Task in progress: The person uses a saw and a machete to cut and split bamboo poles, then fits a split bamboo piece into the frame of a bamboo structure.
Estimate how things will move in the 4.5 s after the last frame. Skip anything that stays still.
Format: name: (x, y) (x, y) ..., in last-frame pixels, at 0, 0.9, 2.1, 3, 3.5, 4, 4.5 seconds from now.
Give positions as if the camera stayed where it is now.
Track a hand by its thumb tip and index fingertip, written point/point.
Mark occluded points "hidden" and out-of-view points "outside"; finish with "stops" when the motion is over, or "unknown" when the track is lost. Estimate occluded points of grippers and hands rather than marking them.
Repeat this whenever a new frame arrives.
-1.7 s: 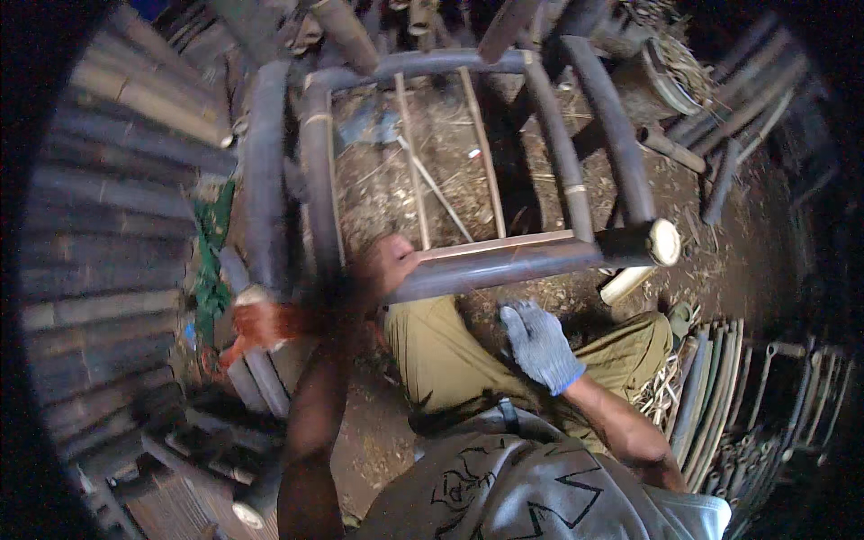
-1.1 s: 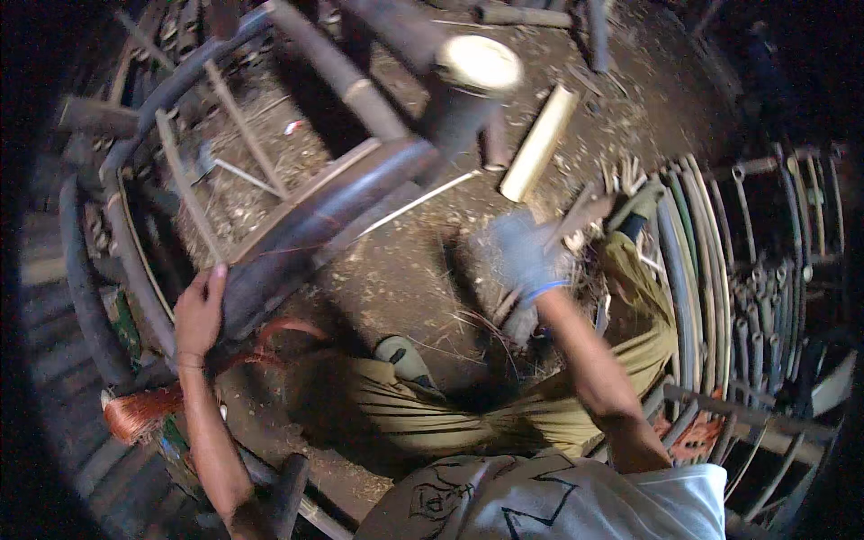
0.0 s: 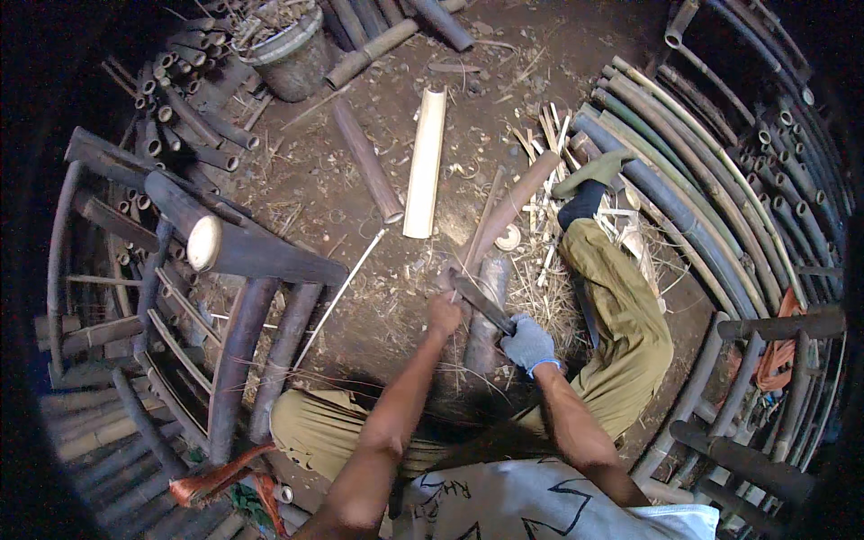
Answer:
machete with orange handle: (494, 313) (421, 280) (390, 331) (380, 347) (498, 121) (391, 317) (485, 129)
long thin bamboo strip: (475, 240) (358, 249) (347, 308) (351, 324) (402, 396) (361, 326) (400, 379)
left hand: (457, 304)/(456, 298) (374, 355)/(390, 361) (358, 387)/(375, 371) (338, 381)/(360, 344) (359, 487)/(377, 453) (363, 383)/(365, 343) (375, 473)/(382, 445)
right hand: (504, 337)/(512, 326) (428, 335)/(462, 304) (389, 376)/(422, 352) (382, 385)/(419, 355) (489, 167)/(513, 183) (389, 358)/(427, 332) (482, 167)/(509, 191)

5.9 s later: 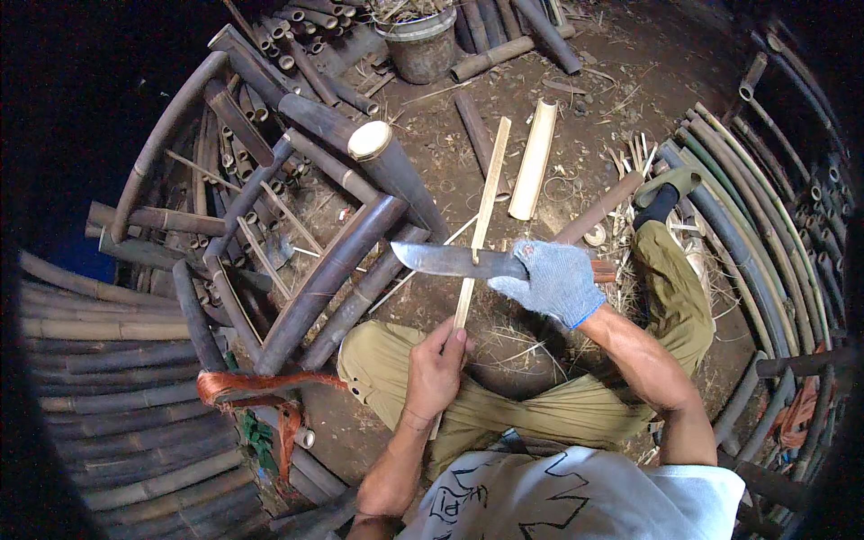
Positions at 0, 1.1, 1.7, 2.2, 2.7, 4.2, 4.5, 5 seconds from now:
machete with orange handle: (493, 265) (540, 205) (480, 294) (558, 188) (483, 291) (521, 230) (516, 250) (541, 220)
long thin bamboo strip: (468, 281) (493, 313) (456, 252) (499, 296) (457, 257) (460, 291) (477, 297) (284, 304)
left hand: (460, 330)/(470, 328) (476, 370)/(490, 374) (453, 312)/(468, 308) (470, 376)/(480, 355) (454, 312)/(462, 306) (447, 381)/(448, 358) (457, 382)/(457, 358) (400, 315)/(384, 306)
right hand: (493, 290)/(524, 272) (541, 218)/(564, 222) (487, 313)/(516, 300) (549, 195)/(563, 201) (493, 299)/(523, 285) (532, 253)/(555, 252) (519, 274)/(549, 270) (528, 246)/(538, 269)

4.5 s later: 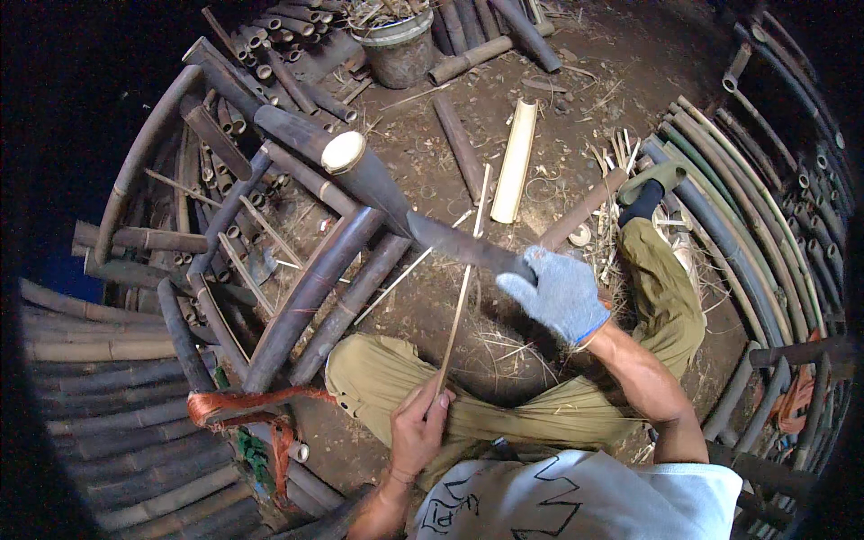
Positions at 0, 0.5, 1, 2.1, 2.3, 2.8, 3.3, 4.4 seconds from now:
machete with orange handle: (497, 258) (521, 227) (551, 187) (504, 237) (470, 293) (540, 193) (551, 178) (567, 271)
long thin bamboo strip: (459, 308) (262, 327) (491, 307) (435, 290) (453, 279) (442, 300) (485, 322) (264, 329)
left hand: (442, 396)/(441, 371) (379, 333)/(362, 324) (465, 358)/(482, 339) (427, 372)/(436, 350) (441, 360)/(443, 332) (426, 384)/(438, 358) (442, 399)/(463, 375) (271, 325)/(270, 314)
right hand: (501, 283)/(532, 277) (508, 256)/(520, 278) (524, 204)/(531, 223) (516, 265)/(538, 259) (482, 315)/(510, 299) (537, 229)/(557, 232) (555, 205)/(574, 212) (581, 291)/(589, 277)

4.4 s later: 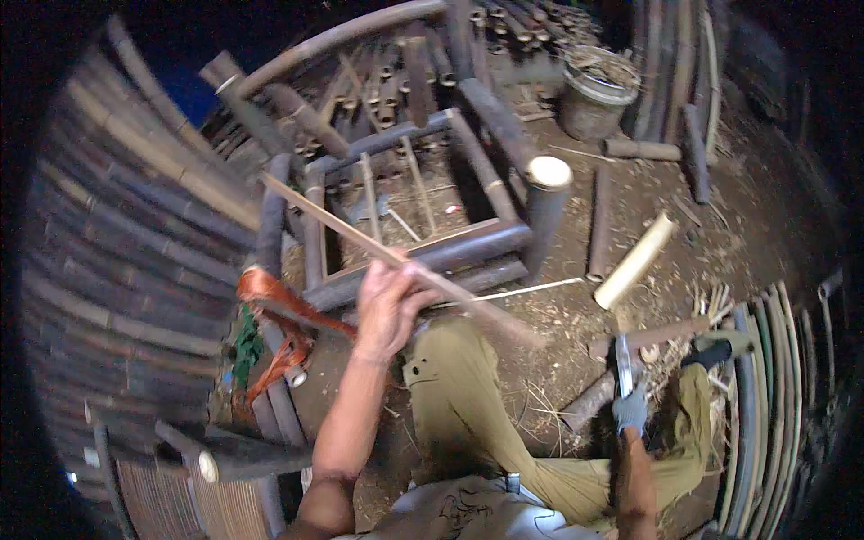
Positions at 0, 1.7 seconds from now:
machete with orange handle: (625, 374) (599, 386)
long thin bamboo strip: (398, 262) (435, 238)
left hand: (410, 264)/(412, 253) (459, 229)/(446, 234)
right hand: (626, 396)/(639, 389) (633, 337)/(627, 333)

